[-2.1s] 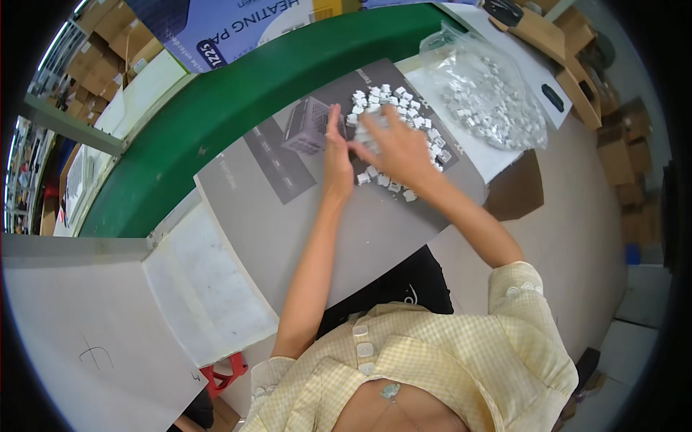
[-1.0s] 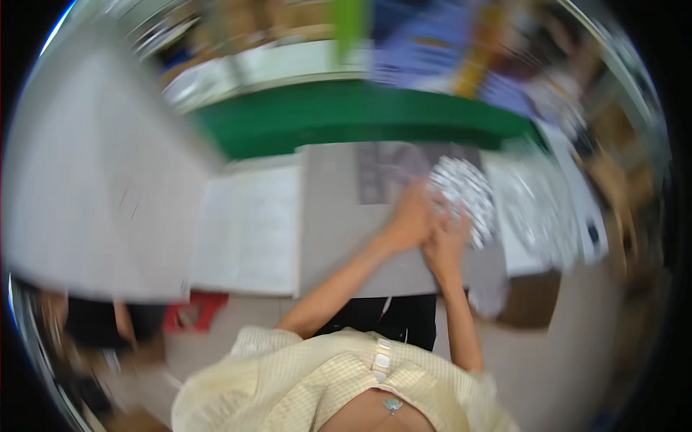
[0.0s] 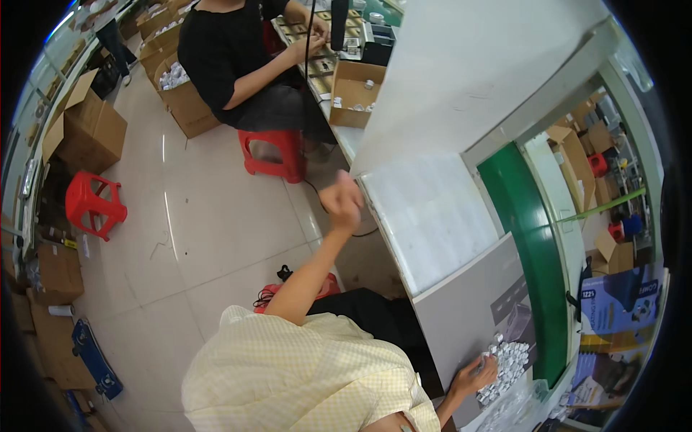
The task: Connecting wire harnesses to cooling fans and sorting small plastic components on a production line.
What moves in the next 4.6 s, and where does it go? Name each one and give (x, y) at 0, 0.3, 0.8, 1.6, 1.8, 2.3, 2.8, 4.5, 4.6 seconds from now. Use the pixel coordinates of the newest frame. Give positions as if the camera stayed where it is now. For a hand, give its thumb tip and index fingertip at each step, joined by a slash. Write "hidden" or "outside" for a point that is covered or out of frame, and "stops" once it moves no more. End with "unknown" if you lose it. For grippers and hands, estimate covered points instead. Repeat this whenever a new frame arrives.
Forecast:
left hand: (343, 172)/(355, 195) (247, 76)/(254, 74) outside/(308, 14) (264, 39)/(280, 42) (281, 102)/(297, 112) (454, 242)/(437, 251) (456, 219)/(447, 236) (487, 205)/(482, 215) (486, 206)/(481, 215)
right hand: (484, 359)/(491, 356) (484, 357)/(491, 350) (484, 363)/(490, 353) (484, 364)/(490, 354) (484, 364)/(490, 355) (484, 363)/(491, 357) (482, 361)/(489, 356) (479, 342)/(484, 332) (477, 340)/(482, 331)

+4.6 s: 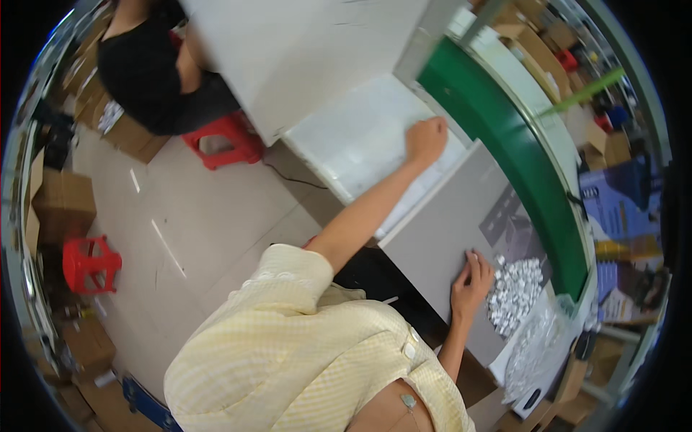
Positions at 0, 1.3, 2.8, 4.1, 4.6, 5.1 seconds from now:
left hand: (441, 119)/(439, 130) (535, 197)/(530, 204) (509, 171)/(504, 170) (447, 215)/(454, 190) unknown
right hand: (477, 267)/(478, 256) (447, 266)/(475, 246) (502, 185)/(509, 185) (474, 213)/(503, 202) stops

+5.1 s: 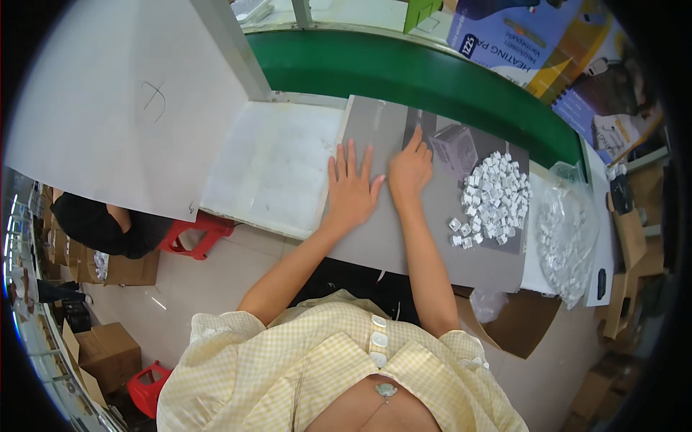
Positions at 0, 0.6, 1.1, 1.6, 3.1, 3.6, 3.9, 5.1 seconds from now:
left hand: (381, 178)/(367, 148) (421, 113)/(418, 103) (418, 115)/(418, 103) (419, 117)/(421, 107) (408, 119)/(411, 106) (409, 115)/(410, 104) (408, 116)/(410, 104) (419, 121)/(421, 108)
right hand: (405, 152)/(420, 127) (403, 153)/(428, 133) (411, 152)/(432, 126) (412, 155)/(423, 122) (405, 151)/(435, 129) (443, 234)/(474, 208) (448, 228)/(478, 206) (418, 314)/(417, 303)

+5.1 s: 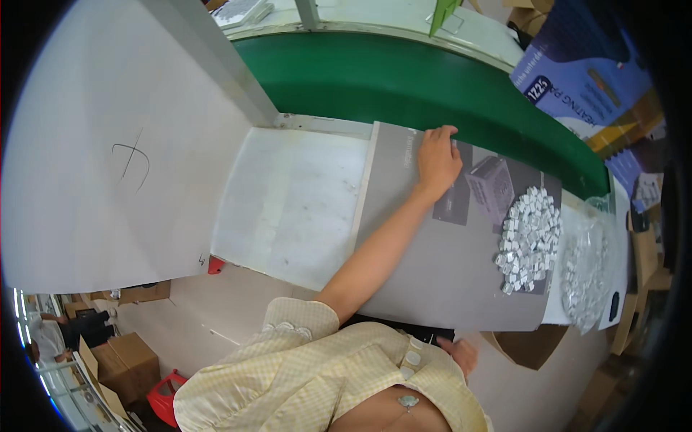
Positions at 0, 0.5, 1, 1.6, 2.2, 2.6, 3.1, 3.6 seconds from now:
left hand: (450, 147)/(453, 133) (455, 150)/(456, 134) (459, 150)/(459, 133) (461, 147)/(460, 132) (459, 140)/(459, 127) (510, 343)/(518, 339) (472, 343)/(482, 341) (445, 349)/(456, 350)
right hand: (440, 347)/(439, 338) (445, 322)/(447, 308) (446, 293)/(445, 277) (454, 273)/(453, 255) (453, 270)/(455, 250) (460, 273)/(463, 253) (456, 280)/(462, 263) (456, 318)/(464, 307)

